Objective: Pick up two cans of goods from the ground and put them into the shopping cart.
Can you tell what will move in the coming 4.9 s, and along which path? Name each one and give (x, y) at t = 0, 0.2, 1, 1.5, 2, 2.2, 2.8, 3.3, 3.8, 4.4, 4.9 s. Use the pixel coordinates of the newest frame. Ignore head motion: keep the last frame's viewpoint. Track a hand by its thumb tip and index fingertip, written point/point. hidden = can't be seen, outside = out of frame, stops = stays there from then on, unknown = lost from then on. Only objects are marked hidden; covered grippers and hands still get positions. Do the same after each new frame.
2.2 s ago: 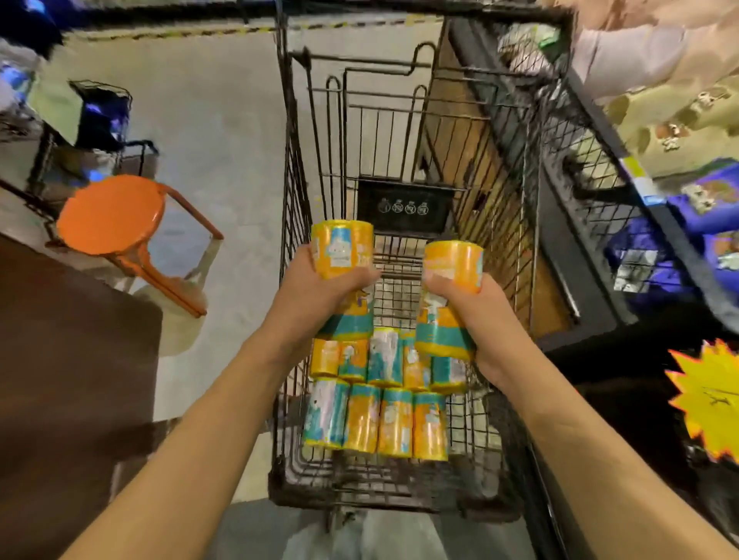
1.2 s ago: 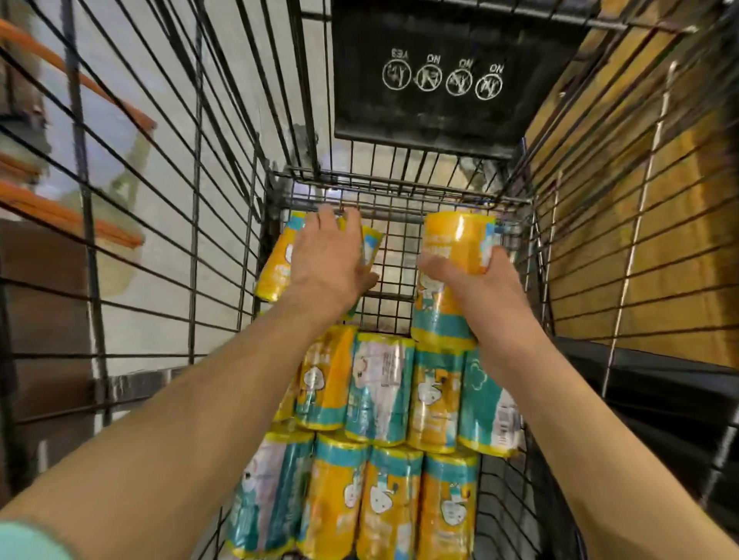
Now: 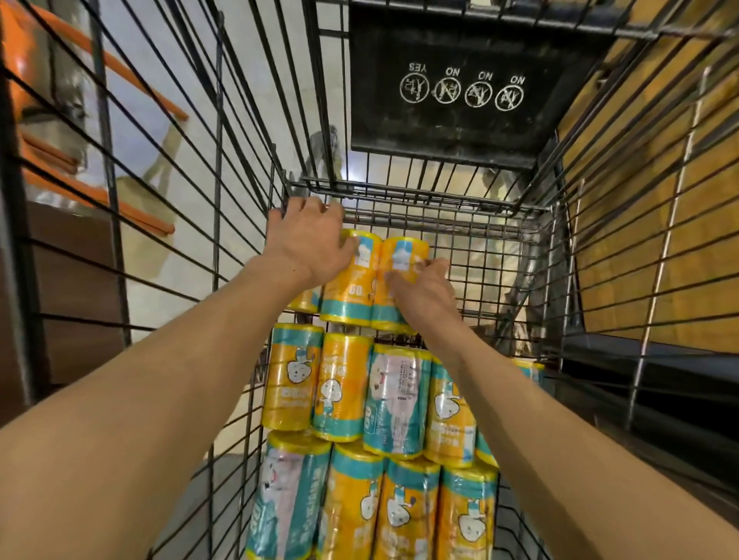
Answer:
yellow can with teal band: (352, 278) (366, 288) (366, 288) hidden hidden hidden hidden hidden hidden hidden hidden
yellow can with teal band: (400, 284) (399, 285) outside hidden hidden hidden hidden hidden hidden hidden hidden
left hand: (358, 236)/(335, 211) (350, 261)/(339, 227) unknown

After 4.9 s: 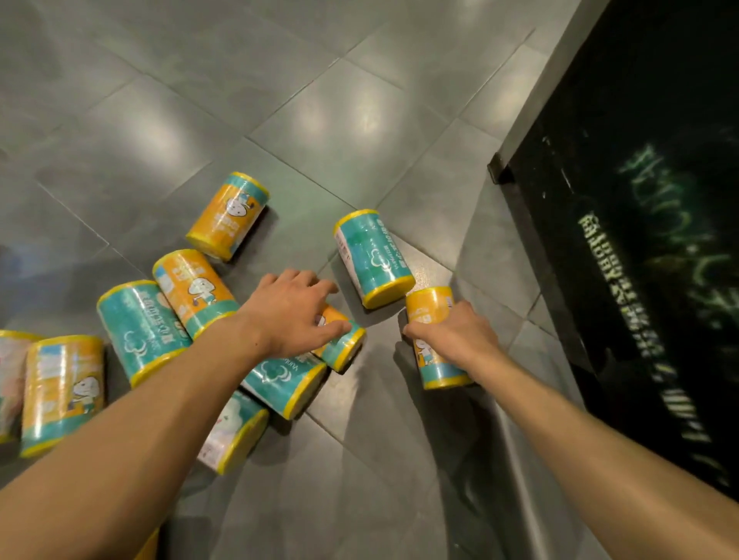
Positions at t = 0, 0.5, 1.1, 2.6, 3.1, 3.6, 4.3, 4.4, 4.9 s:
yellow can with cartoon figure: (438, 337) (444, 349) (493, 313) hidden hidden hidden hidden hidden hidden
yellow can with teal top band: (338, 338) (335, 331) (277, 277) hidden hidden hidden hidden hidden hidden
left hand: (355, 324)/(336, 291) (344, 381)/(359, 317) (341, 322)/(283, 258) unknown
right hand: (406, 328)/(445, 316) (405, 335)/(447, 316) (404, 301)/(474, 272) unknown

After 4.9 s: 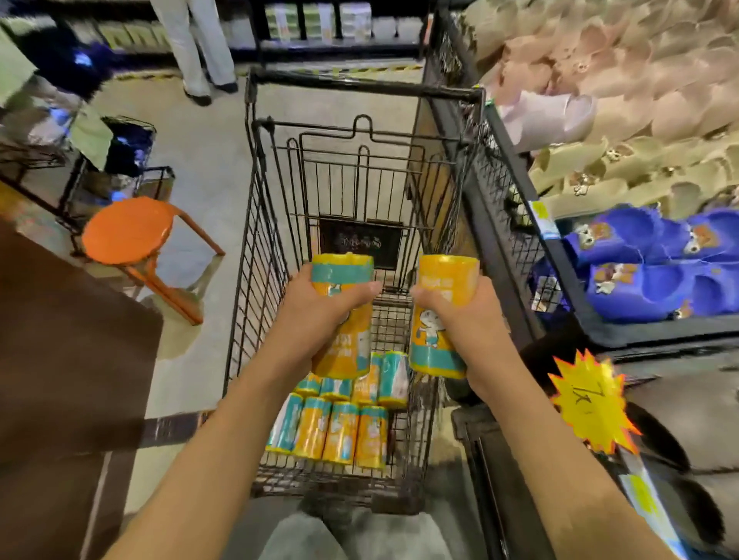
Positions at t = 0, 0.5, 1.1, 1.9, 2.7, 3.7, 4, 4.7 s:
yellow can with cartoon figure: (443, 315) (408, 308) (386, 320) (373, 329) (373, 329) (373, 329) (373, 329) hidden
yellow can with teal top band: (342, 315) (355, 303) (339, 315) (340, 318) (404, 328) (394, 321) (394, 321) hidden
left hand: (381, 287)/(354, 272) (378, 283)/(364, 278) (358, 299)/(345, 293) (360, 302)/(345, 297) (420, 319)/(394, 303) (394, 298)/(394, 273) (380, 325)/(385, 293) unknown
right hand: (409, 287)/(443, 279) (392, 290)/(411, 291) (372, 303)/(402, 310) (379, 307)/(390, 311) (452, 297)/(450, 290) (440, 310)/(446, 297) (438, 373)/(459, 359) unknown

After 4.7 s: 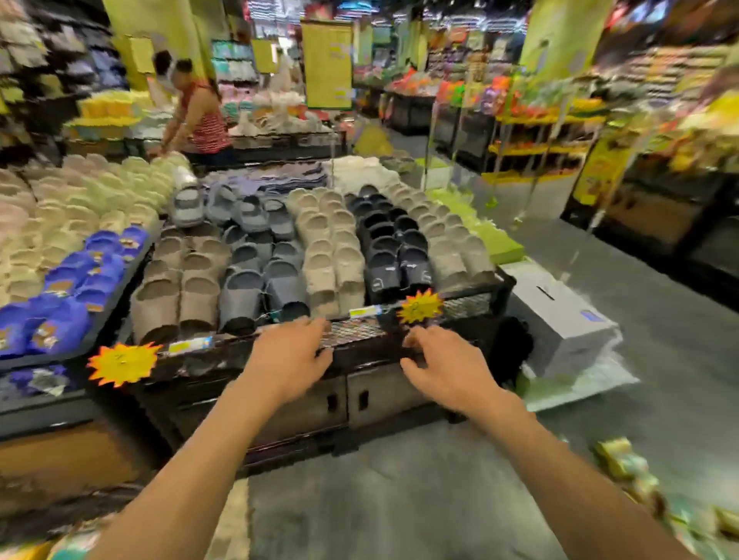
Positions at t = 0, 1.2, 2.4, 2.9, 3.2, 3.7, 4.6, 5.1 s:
left hand: (335, 343)/(330, 323) outside outside outside outside outside outside outside
right hand: (398, 358)/(403, 344) outside outside outside outside outside outside outside

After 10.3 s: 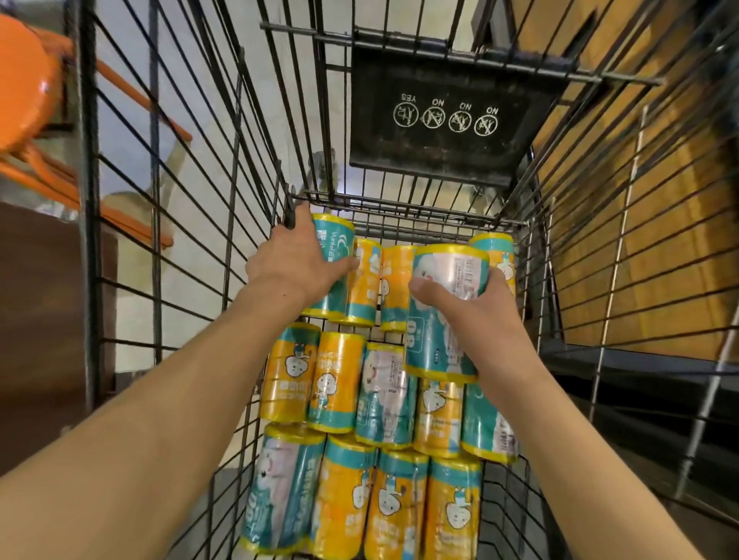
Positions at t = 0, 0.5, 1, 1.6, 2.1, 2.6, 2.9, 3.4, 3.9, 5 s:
teal can with yellow rims: (446, 312) (406, 277) (390, 282) hidden hidden hidden hidden hidden hidden hidden
left hand: (358, 257)/(304, 208) (336, 248)/(317, 202) (319, 296)/(328, 235) unknown
right hand: (412, 284)/(451, 267) (373, 248)/(427, 246) (387, 291)/(409, 253) unknown

